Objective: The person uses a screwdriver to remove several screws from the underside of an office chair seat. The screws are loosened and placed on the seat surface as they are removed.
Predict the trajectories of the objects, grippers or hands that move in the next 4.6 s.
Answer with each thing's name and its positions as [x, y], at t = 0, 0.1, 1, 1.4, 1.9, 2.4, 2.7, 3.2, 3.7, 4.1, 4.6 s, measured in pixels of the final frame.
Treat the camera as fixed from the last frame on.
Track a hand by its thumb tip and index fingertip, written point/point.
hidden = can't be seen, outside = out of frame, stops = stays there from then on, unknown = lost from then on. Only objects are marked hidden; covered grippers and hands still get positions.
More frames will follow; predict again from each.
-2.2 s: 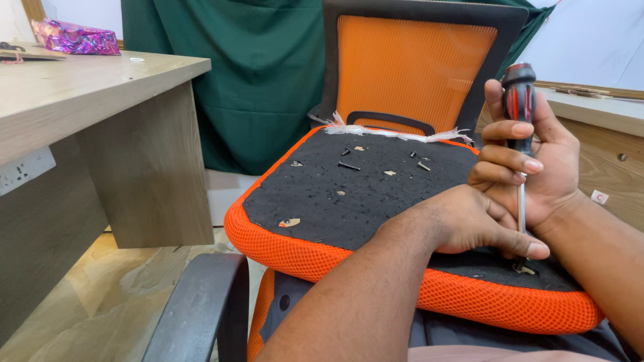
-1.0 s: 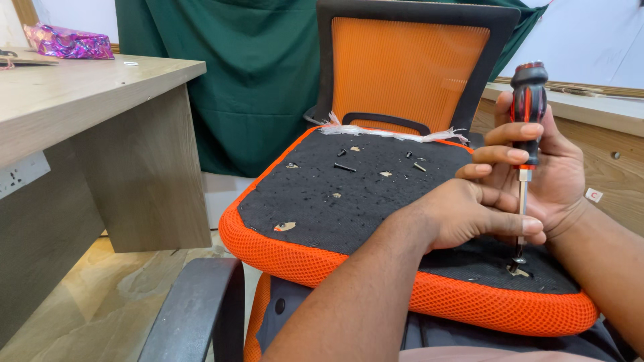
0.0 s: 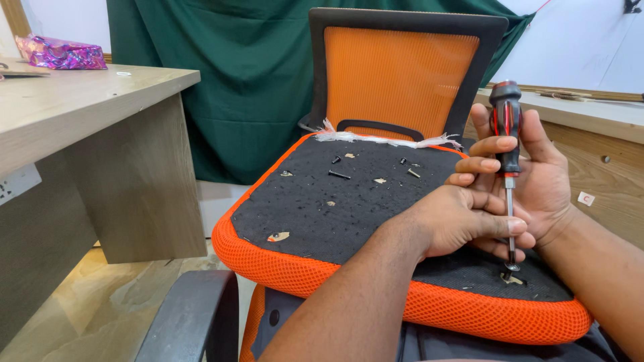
red and black screwdriver: [509, 166] [510, 167] [506, 165] [505, 169] [510, 173] [504, 182] [482, 179] [467, 170] [428, 184] stops
left hand: [522, 224]/[525, 223] [526, 226]/[520, 225] [522, 223]/[521, 227] [524, 230]/[509, 230] [531, 237]/[512, 236] [523, 275]/[521, 252] [523, 276]/[513, 254] [522, 271]/[510, 254] [484, 238]/[458, 202] [477, 234]/[454, 200] [457, 226]/[447, 203]
right hand: [535, 110]/[478, 112] [535, 111]/[477, 112] [532, 113]/[479, 124] [530, 114]/[477, 124] [534, 112]/[481, 127] [512, 146]/[491, 165] [471, 160]/[469, 173] [455, 170]/[449, 183] [449, 187]/[443, 179] [477, 209]/[469, 203] [494, 270]/[487, 254]

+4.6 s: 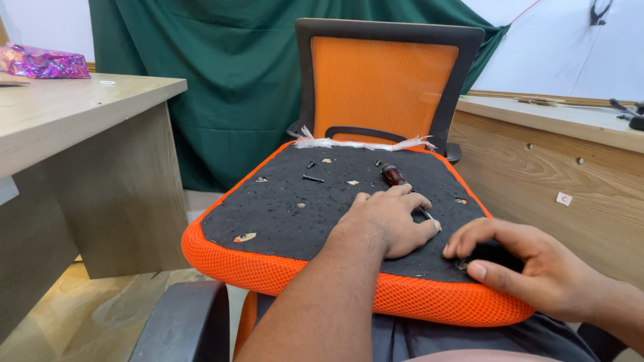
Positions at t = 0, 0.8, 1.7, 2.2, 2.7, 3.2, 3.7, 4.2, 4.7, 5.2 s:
right hand: [471, 268]/[464, 253] [472, 257]/[454, 251] [460, 269]/[450, 259] [466, 262]/[442, 259] [460, 263]/[445, 248] [471, 254]/[448, 258] [469, 259]/[452, 255] [466, 250]/[446, 246] [465, 254]/[449, 252] [466, 249]/[445, 242]

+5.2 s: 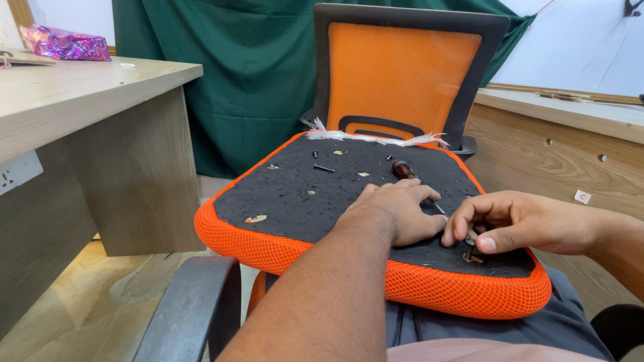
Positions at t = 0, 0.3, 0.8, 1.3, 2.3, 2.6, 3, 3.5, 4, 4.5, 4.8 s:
right hand: [480, 242]/[458, 234] [477, 239]/[455, 234] [474, 241]/[460, 239] [480, 235]/[455, 234] [479, 237]/[458, 244] [474, 245]/[464, 251] [477, 254]/[458, 240] [485, 244]/[454, 238] [474, 251]/[460, 245] [476, 252]/[449, 236] [474, 254]/[449, 240]

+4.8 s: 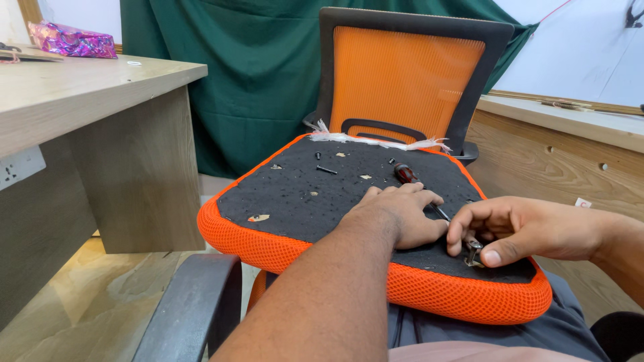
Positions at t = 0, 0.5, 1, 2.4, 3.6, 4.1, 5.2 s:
right hand: [479, 259]/[454, 245] [477, 257]/[470, 252] [476, 255]/[467, 249] [472, 252]/[459, 243] [477, 263]/[475, 247] [475, 264]/[472, 252] [480, 261]/[468, 254]

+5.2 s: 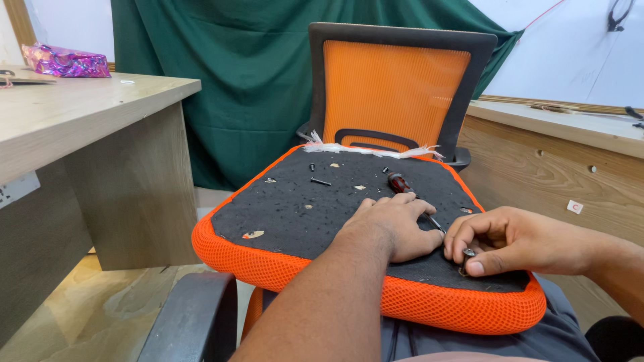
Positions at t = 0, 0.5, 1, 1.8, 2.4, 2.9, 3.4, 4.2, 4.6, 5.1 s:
red and black screwdriver: [404, 190] [404, 190] [404, 190] [404, 190] [399, 191] [418, 164] [452, 138] [470, 146] [498, 169] [503, 161]
orange seat cushion with black underside: [358, 229] [358, 229] [358, 229] [358, 229] [363, 224] [370, 221] [392, 223] [390, 231] stops
dark screw with washer: [468, 257] [467, 256] [458, 225] hidden hidden [429, 191] stops
long metallic screw: hidden hidden hidden hidden hidden [365, 191] [365, 191] [365, 191] [365, 191] [395, 192]
long black screw: [321, 181] [321, 181] [321, 181] [321, 181] [321, 181] [321, 181] [321, 181] [321, 181] [321, 181] [336, 181]
left hand: [439, 241]/[431, 211] [441, 242]/[433, 212] [437, 242]/[431, 211] [419, 217]/[417, 205] [303, 200]/[284, 181] [276, 201]/[240, 187] [310, 207]/[266, 202] [465, 223]/[445, 205] [454, 230]/[456, 226] [398, 201]/[383, 184]
right hand: [471, 270]/[459, 263] [470, 269]/[457, 259] [460, 219]/[451, 226] [421, 208]/[420, 202] [436, 198]/[425, 189] [445, 166]/[455, 176] [470, 143]/[455, 144] [486, 148]/[475, 156] [484, 172]/[485, 163] [486, 167]/[492, 155]

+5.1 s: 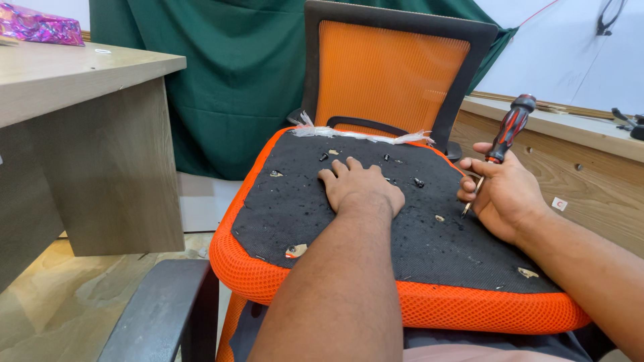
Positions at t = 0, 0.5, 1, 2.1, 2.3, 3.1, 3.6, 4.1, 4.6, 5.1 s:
red and black screwdriver: [497, 153] [488, 156] [489, 155] [480, 162] [480, 162] [475, 165] [467, 165] [482, 131] [471, 138] [461, 145]
long black screw: [323, 169] [335, 167] [340, 169] stops
left hand: [386, 191]/[371, 172] [394, 192]/[385, 180] [417, 204]/[422, 194] [424, 217]/[425, 209] [420, 217]/[427, 206] [451, 205]/[432, 207] [455, 204]/[437, 207] [440, 214]/[443, 204] [444, 218]/[441, 206] [451, 217]/[445, 204]
right hand: [475, 159]/[480, 147] [472, 160]/[470, 149] [473, 157]/[470, 149] [483, 142]/[464, 159] [484, 143]/[464, 160] [486, 141]/[458, 163] [466, 152]/[452, 165] [474, 128]/[474, 130] [456, 157]/[463, 137] [451, 163]/[448, 157]

